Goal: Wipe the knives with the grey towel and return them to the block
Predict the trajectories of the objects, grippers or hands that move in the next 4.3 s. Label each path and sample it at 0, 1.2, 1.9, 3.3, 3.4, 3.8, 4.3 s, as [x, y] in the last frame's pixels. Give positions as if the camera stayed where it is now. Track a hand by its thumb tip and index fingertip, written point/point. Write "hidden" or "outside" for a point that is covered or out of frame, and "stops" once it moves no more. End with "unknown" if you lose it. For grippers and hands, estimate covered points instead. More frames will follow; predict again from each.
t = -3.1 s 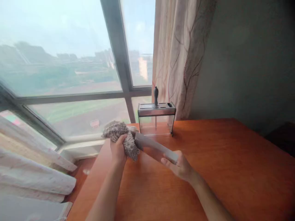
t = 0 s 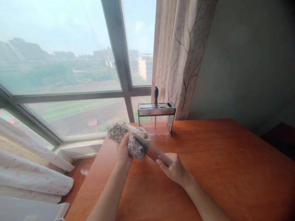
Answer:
steel cleaver with dark handle: [153, 151] [153, 143] [148, 155] [151, 147] [150, 147] [153, 142] [154, 141]
fluffy grey towel: [129, 139] [125, 137] [119, 135] [122, 137] [118, 137] [132, 139] [136, 141]
left hand: [130, 133]/[129, 131] [122, 132]/[123, 129] [115, 131]/[117, 128] [118, 132]/[122, 129] [114, 132]/[119, 128] [129, 133]/[134, 131] [133, 134]/[139, 132]
right hand: [157, 162]/[160, 169] [160, 155]/[161, 163] [155, 166]/[161, 171] [157, 161]/[160, 168] [157, 160]/[159, 168] [160, 155]/[161, 164] [161, 152]/[162, 162]

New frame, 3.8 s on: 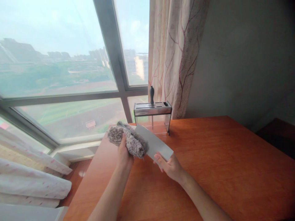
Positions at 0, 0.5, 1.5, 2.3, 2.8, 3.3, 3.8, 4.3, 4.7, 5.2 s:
steel cleaver with dark handle: [149, 142] [150, 141] [151, 140] [148, 141] [144, 144] [146, 147] [147, 157] [150, 145] [149, 148] [149, 157]
fluffy grey towel: [128, 140] [132, 142] [132, 142] [130, 140] [113, 138] [114, 139] [126, 139] [127, 142] stops
left hand: [126, 134]/[130, 132] [129, 135]/[135, 132] [133, 138]/[135, 137] [132, 136]/[131, 135] [105, 135]/[111, 127] [109, 134]/[113, 128] [126, 135]/[127, 132] [130, 135]/[131, 134] [129, 136]/[129, 135] [128, 136]/[128, 135]
right hand: [156, 155]/[158, 164] [157, 152]/[158, 162] [160, 150]/[160, 157] [155, 155]/[155, 161] [158, 152]/[157, 163] [156, 157]/[159, 165] [155, 161]/[160, 169] [158, 154]/[159, 163] [154, 161]/[158, 169] [152, 165]/[158, 171]

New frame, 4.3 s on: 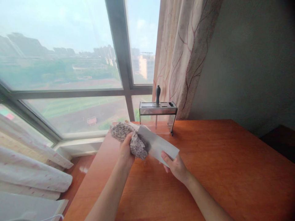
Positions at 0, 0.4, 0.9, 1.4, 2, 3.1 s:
steel cleaver with dark handle: [153, 144] [152, 147] [152, 156] [146, 152] [147, 143] [150, 141]
fluffy grey towel: [131, 139] [131, 139] [133, 138] [119, 136] [113, 134] [115, 134]
left hand: [134, 133]/[135, 132] [133, 134]/[133, 133] [132, 133]/[132, 133] [119, 130]/[120, 128] [102, 130]/[110, 122] [100, 133]/[108, 124]
right hand: [162, 153]/[162, 162] [157, 160]/[161, 169] [156, 164]/[161, 170] [155, 164]/[160, 171] [162, 152]/[159, 160] [167, 148]/[166, 157]

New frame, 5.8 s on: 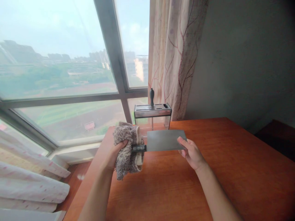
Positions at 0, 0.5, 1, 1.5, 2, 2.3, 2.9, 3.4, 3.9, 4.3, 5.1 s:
steel cleaver with dark handle: [160, 141] [158, 140] [157, 134] [161, 134] [152, 139] [151, 138] [147, 147] [145, 145] [142, 136] [142, 136] [149, 131]
fluffy grey towel: hidden hidden [130, 144] [134, 145] [130, 142] [140, 146] [120, 141] [121, 140] [136, 145] [134, 145] [142, 147]
right hand: [179, 138]/[181, 146] [178, 138]/[179, 144] [176, 138]/[176, 146] [179, 142]/[176, 157] [164, 149]/[164, 162] [161, 151]/[161, 159] [158, 157]/[157, 169] [155, 160]/[160, 177] [153, 160]/[154, 172] [154, 161]/[155, 173] [169, 130]/[167, 132]

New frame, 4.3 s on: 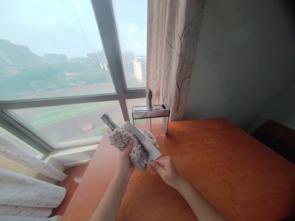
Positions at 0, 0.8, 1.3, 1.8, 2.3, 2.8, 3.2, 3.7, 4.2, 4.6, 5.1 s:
steel cleaver with dark handle: [140, 138] [147, 132] [152, 135] [152, 123] [142, 87] [135, 86] [136, 88] [138, 95] [141, 111] [142, 118] [141, 120]
fluffy grey towel: [132, 147] [140, 148] [144, 150] [148, 151] stops
left hand: [133, 140]/[136, 138] [147, 147]/[144, 141] [153, 150]/[150, 143] [156, 152]/[154, 145] [155, 151]/[152, 144] [153, 149]/[150, 144] [153, 149]/[151, 144] [153, 149]/[151, 144] [152, 148]/[150, 143] stops
right hand: [152, 162]/[153, 175] [167, 131]/[165, 133] [134, 112]/[136, 98] [142, 94]/[143, 86] [133, 47]/[137, 35] [125, 52]/[125, 40] [127, 57]/[129, 47] [130, 65]/[130, 57] [133, 89]/[135, 79] [134, 97]/[137, 86] [134, 103]/[137, 91]

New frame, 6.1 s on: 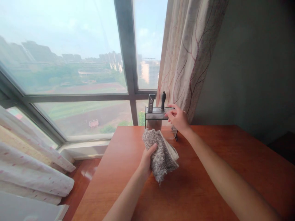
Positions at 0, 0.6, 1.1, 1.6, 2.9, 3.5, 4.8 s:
fluffy grey towel: [159, 153] [156, 152] [157, 151] [158, 151] [136, 141] [144, 143] [125, 141]
small black-handled knife: [163, 105] [163, 103] [164, 99] [172, 75] [163, 149] [165, 154] [155, 156]
left hand: [156, 144]/[159, 143] [143, 140]/[157, 138] [141, 140]/[156, 136] [142, 140]/[158, 137] [130, 138]/[134, 132] [144, 141]/[145, 136] [118, 138]/[123, 131]
right hand: [168, 112]/[167, 106] [160, 101]/[161, 96] [162, 91]/[164, 89] [169, 59]/[173, 58] [174, 149]/[174, 155] [167, 156]/[165, 157] [164, 159]/[161, 161]

